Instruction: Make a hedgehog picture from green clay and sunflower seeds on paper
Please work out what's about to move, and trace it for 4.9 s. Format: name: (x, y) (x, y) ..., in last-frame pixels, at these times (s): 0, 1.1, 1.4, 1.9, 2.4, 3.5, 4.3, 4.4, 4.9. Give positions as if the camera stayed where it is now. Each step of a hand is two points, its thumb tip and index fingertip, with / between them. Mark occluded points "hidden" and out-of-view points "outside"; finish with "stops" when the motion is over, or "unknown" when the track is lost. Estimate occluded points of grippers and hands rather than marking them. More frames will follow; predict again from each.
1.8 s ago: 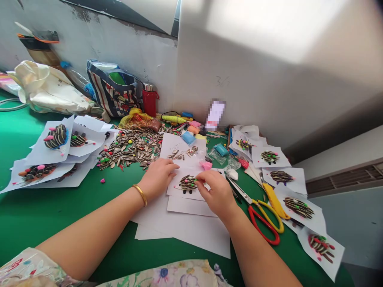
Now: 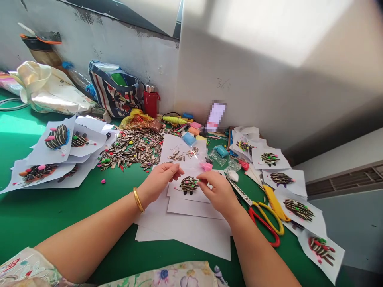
left hand: (182, 164)/(183, 175) (182, 164)/(183, 175) (181, 170)/(184, 174) (179, 178)/(183, 180) (173, 171)/(178, 170) (172, 173)/(170, 174) stops
right hand: (200, 182)/(197, 180) (190, 185)/(188, 185) (189, 186)/(188, 185) (188, 185)/(186, 186) (215, 169)/(210, 168) (217, 190)/(216, 195) (220, 179)/(219, 178) (220, 178)/(219, 175) (213, 183)/(210, 179)

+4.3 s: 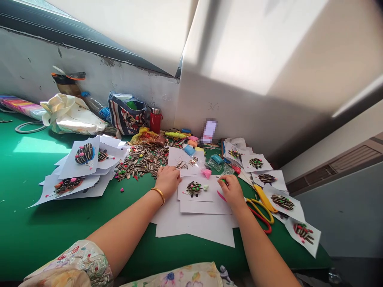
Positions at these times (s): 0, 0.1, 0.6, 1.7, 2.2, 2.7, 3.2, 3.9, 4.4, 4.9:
paper card with seed hedgehog: (194, 189) (194, 189) (194, 189) (194, 189) (194, 188) (194, 188) (193, 187) (192, 185) (193, 183) (213, 162)
left hand: (180, 179)/(179, 179) (180, 179)/(179, 179) (180, 179)/(179, 179) (180, 178)/(179, 179) (183, 179)/(182, 181) (183, 176)/(183, 177) (182, 173)/(180, 177) (181, 171)/(179, 175) (182, 169)/(180, 173) (180, 166)/(179, 169)
right hand: (219, 180)/(219, 180) (219, 180)/(218, 178) (215, 184)/(212, 182) (227, 188)/(221, 185) (215, 178)/(212, 179) (212, 181)/(209, 181) (212, 180)/(209, 181) (210, 179)/(210, 185) (209, 177)/(207, 182) (226, 166)/(228, 172)

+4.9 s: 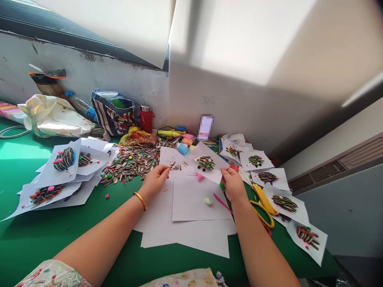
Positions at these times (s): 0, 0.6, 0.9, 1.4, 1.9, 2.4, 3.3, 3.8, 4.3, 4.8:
paper card with seed hedgehog: (206, 163) (241, 152) stops
left hand: (170, 169)/(170, 172) (173, 174)/(173, 175) (173, 176)/(174, 178) (189, 209)/(195, 193) (191, 212)/(195, 193) (191, 202)/(191, 186) stops
right hand: (221, 168)/(223, 174) (242, 162)/(244, 162) (243, 160)/(244, 158) (214, 171)/(211, 169) (204, 184)/(205, 181) (204, 183)/(203, 183) (211, 183)/(206, 181) (207, 186)/(202, 183) (202, 183)/(202, 183) (202, 187)/(204, 188)

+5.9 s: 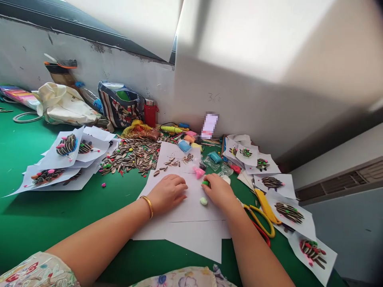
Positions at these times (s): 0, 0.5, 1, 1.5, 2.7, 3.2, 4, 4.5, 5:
pale green clay ball: (204, 201) (204, 201) (200, 190) (190, 186) hidden hidden hidden (205, 182) (203, 185)
bright green clay ball: (206, 183) (207, 183) (206, 182) hidden (209, 182) (209, 182) (211, 184) (212, 182) (214, 179)
blank white paper sheet: (194, 199) (194, 199) (194, 199) (194, 199) (194, 199) (194, 199) (194, 202) (174, 196) (183, 161)
left hand: (186, 197)/(188, 191) (201, 209)/(201, 199) (202, 188)/(202, 192) (192, 184)/(189, 180) (190, 191)/(192, 187) (190, 194)/(192, 193) (182, 186)/(184, 179) (166, 172)/(162, 173) (160, 156)/(158, 157)
right hand: (205, 185)/(205, 183) (208, 187)/(205, 182) (207, 184)/(203, 180) (195, 189)/(190, 178) (194, 189)/(195, 192) (200, 190)/(198, 191) (211, 187)/(207, 185) (211, 180)/(207, 181) (216, 177)/(209, 171)

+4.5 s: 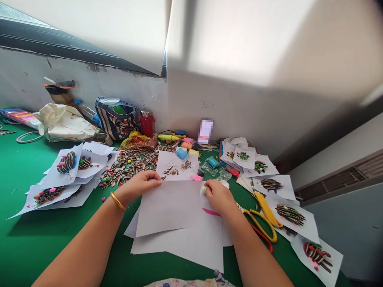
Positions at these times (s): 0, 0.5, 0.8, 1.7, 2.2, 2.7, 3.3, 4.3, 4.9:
blank white paper sheet: (172, 206) (179, 170) (192, 180) (178, 166) (179, 179) (176, 177) (182, 174) (185, 198) (184, 201)
left hand: (163, 184)/(160, 185) (157, 168)/(156, 169) (167, 174)/(167, 177) (172, 178)/(172, 183) (163, 173)/(164, 169) (165, 172)/(160, 165) (164, 176)/(171, 172) (178, 187)/(178, 178) (178, 187)/(177, 183)
right hand: (209, 187)/(205, 189) (214, 184)/(207, 179) (205, 184)/(201, 178) (197, 189)/(202, 171) (195, 193)/(196, 191) (195, 193)/(193, 193) (198, 187)/(197, 188) (194, 194)/(195, 195) (193, 196)/(192, 199)

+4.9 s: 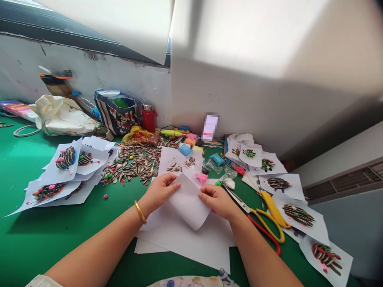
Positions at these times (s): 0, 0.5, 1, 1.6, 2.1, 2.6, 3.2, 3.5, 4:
blank white paper sheet: (190, 201) (192, 208) (192, 208) (192, 208) (193, 192) (192, 189) (191, 191) (187, 197) (193, 188)
left hand: (183, 185)/(182, 181) (185, 189)/(185, 187) (185, 189)/(185, 187) (185, 189)/(184, 188) (185, 187)/(187, 176) (185, 186)/(181, 188) (181, 180)/(179, 187) (176, 175)/(174, 184) (179, 181)/(184, 180)
right hand: (199, 195)/(197, 197) (197, 197)/(198, 200) (198, 196)/(198, 200) (197, 198)/(198, 201) (202, 188)/(199, 191) (204, 186)/(201, 187) (200, 189)/(198, 190) (198, 191)/(197, 195) (204, 186)/(202, 188)

